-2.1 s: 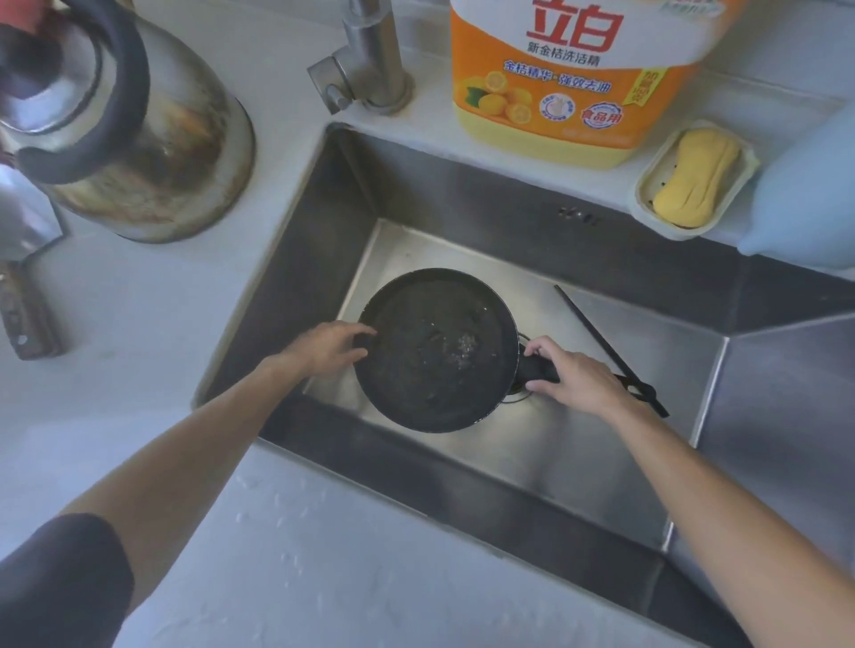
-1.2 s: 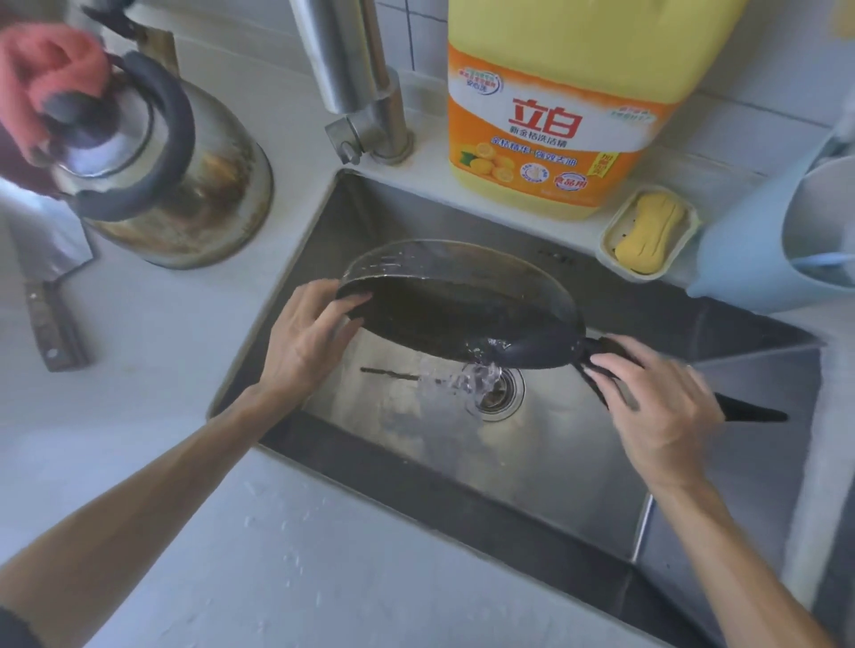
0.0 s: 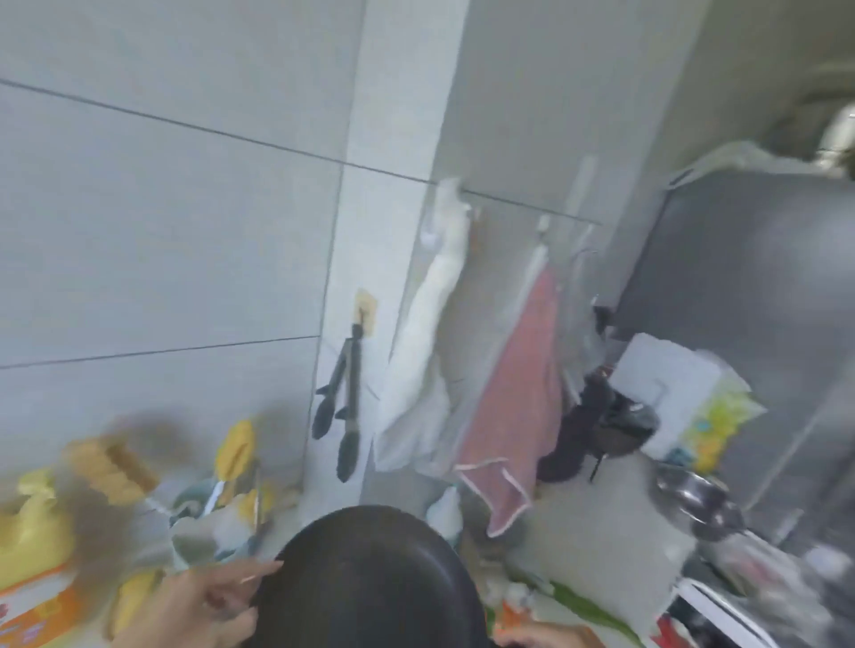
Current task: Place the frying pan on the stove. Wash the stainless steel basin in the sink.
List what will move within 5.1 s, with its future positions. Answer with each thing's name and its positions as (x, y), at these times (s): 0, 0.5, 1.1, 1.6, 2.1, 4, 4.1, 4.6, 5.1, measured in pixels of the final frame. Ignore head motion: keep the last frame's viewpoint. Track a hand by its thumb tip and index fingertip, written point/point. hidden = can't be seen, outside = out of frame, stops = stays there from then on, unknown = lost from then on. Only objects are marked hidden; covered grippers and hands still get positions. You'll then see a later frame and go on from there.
black frying pan: (369, 599) outside outside outside hidden outside outside hidden hidden
left hand: (271, 599)/(285, 559) outside outside outside unknown

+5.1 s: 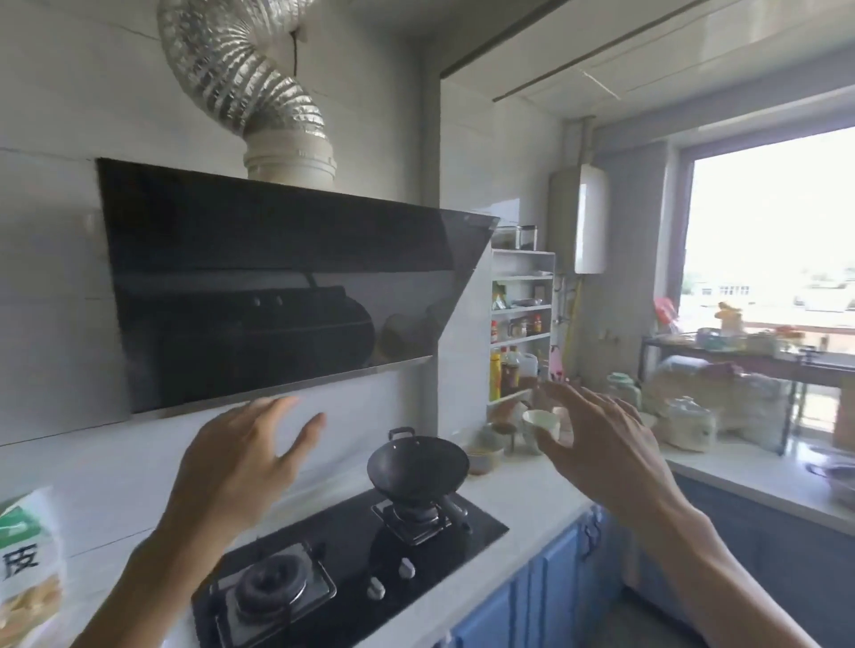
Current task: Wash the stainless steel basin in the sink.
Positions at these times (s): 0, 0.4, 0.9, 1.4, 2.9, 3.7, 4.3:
stainless steel basin with two black handles: (842, 482) (842, 482) (842, 482) (842, 482) outside outside outside
left hand: (324, 414)/(301, 402) (646, 405)/(609, 389) (848, 415)/(819, 401) (831, 390)/(815, 385) (824, 465)/(834, 458) outside outside
right hand: (531, 424)/(535, 379) (824, 444)/(828, 403) outside outside outside outside outside

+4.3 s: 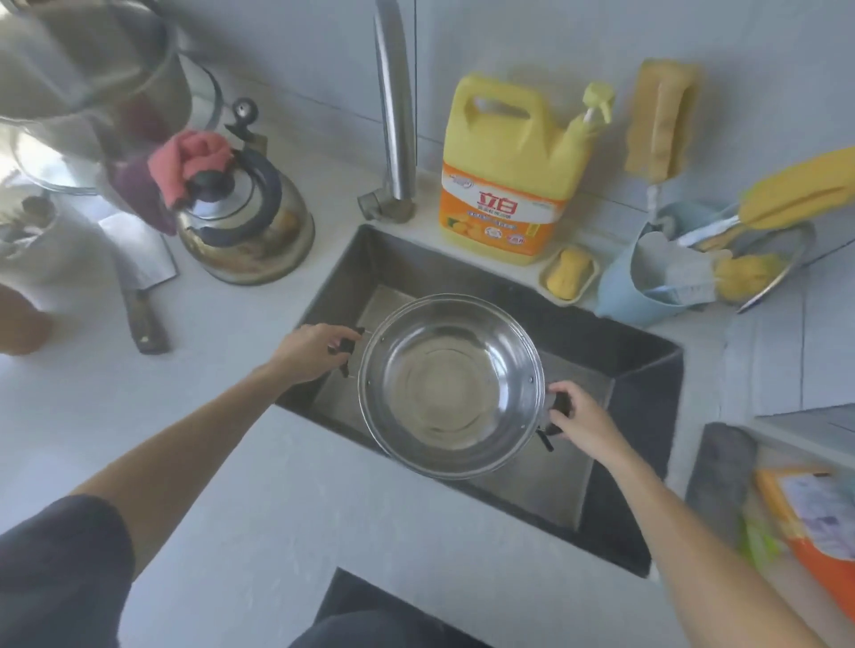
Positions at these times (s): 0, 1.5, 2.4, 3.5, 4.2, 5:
stainless steel basin with two black handles: (450, 386) (433, 387) (435, 379) (413, 373) (448, 333) (449, 367)
left hand: (348, 353)/(362, 336) (371, 216)/(375, 218) (356, 339)/(370, 331) (332, 311)/(347, 300) (346, 350)/(355, 349) (352, 384)/(358, 386)
right hand: (552, 411)/(544, 393) (505, 396)/(500, 382) (508, 396)/(505, 391) (496, 391)/(488, 387) (542, 352)/(539, 346) (532, 332)/(522, 327)

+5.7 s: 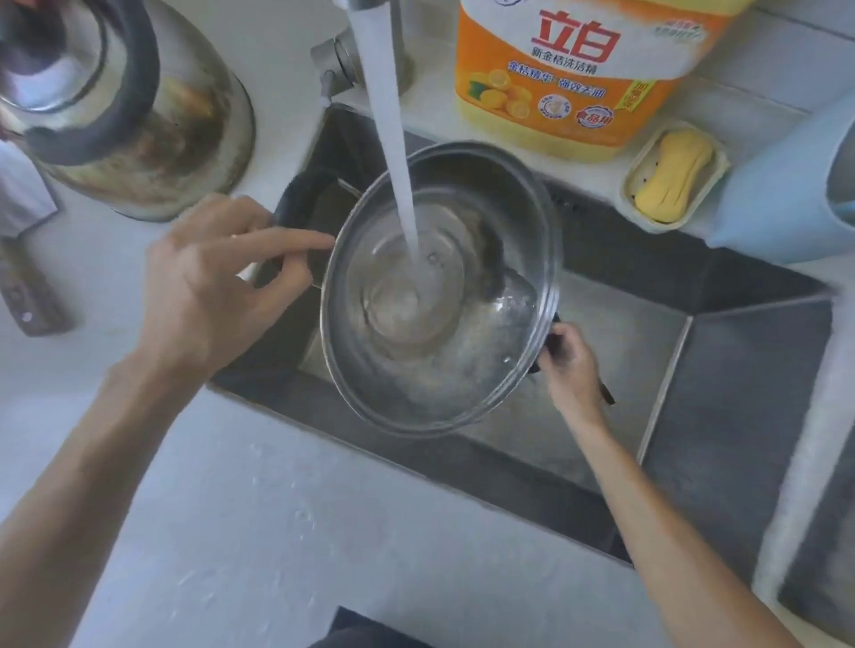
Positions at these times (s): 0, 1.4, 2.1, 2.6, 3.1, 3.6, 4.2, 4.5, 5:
stainless steel basin with two black handles: (440, 289) (482, 256) (471, 304) (409, 325) (438, 319) (430, 264) (398, 304) (444, 286) (462, 270)
left hand: (287, 235)/(321, 226) (350, 296)/(347, 283) (330, 293)/(342, 279) (273, 219)/(293, 217) (295, 342)/(305, 341) (275, 293)/(289, 275) (230, 294)/(246, 295) (321, 353)/(322, 343) (286, 267)/(318, 260)
right hand: (531, 344)/(535, 336) (631, 284)/(650, 275) (592, 319)/(606, 326) (502, 370)/(485, 366) (545, 276)/(533, 280) (559, 296)/(563, 284) (520, 287)/(508, 292) (580, 215)/(566, 194) (570, 326)/(565, 317)

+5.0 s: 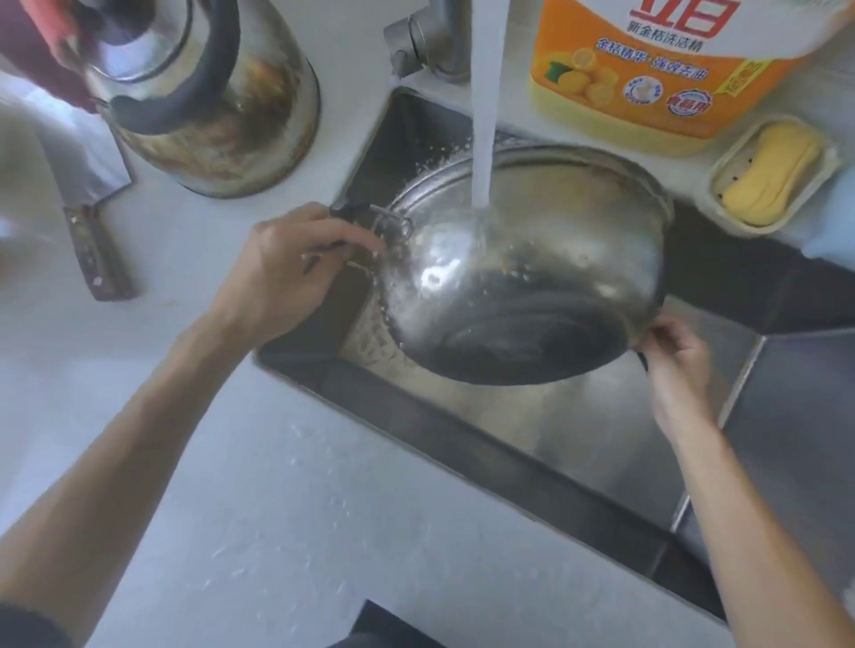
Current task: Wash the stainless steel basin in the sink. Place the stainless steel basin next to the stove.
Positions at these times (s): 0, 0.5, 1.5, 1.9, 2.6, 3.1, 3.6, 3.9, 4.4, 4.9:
stainless steel basin with two black handles: (521, 265) (498, 313) (504, 318) (501, 323) (500, 344) (500, 341) (498, 336) (518, 324) (619, 371) hidden
left hand: (344, 248)/(377, 242) (355, 275)/(364, 229) (351, 305)/(388, 272) (379, 305)/(394, 291) (403, 74)/(406, 51) (441, 81)/(423, 25) (386, 323)/(405, 314) (383, 319)/(399, 314) (402, 286)/(421, 286) unknown
right hand: (630, 333)/(627, 323) (622, 318)/(613, 302) (653, 348)/(632, 325) (603, 373)/(626, 323) (597, 381)/(620, 334) (597, 377)/(620, 332) (602, 371)/(607, 332) (629, 384)/(633, 372) outside/(844, 484) unknown

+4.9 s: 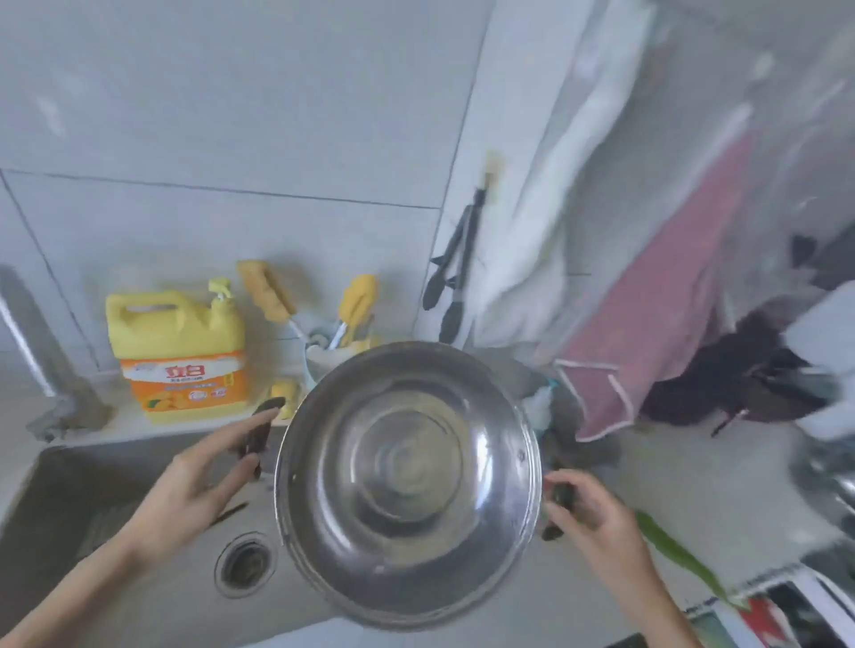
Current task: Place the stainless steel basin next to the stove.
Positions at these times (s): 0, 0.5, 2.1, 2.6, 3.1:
stainless steel basin with two black handles: (407, 484) outside hidden hidden hidden
left hand: (263, 457)/(278, 413) (745, 435)/(788, 428) unknown
right hand: (543, 510)/(538, 487) outside unknown

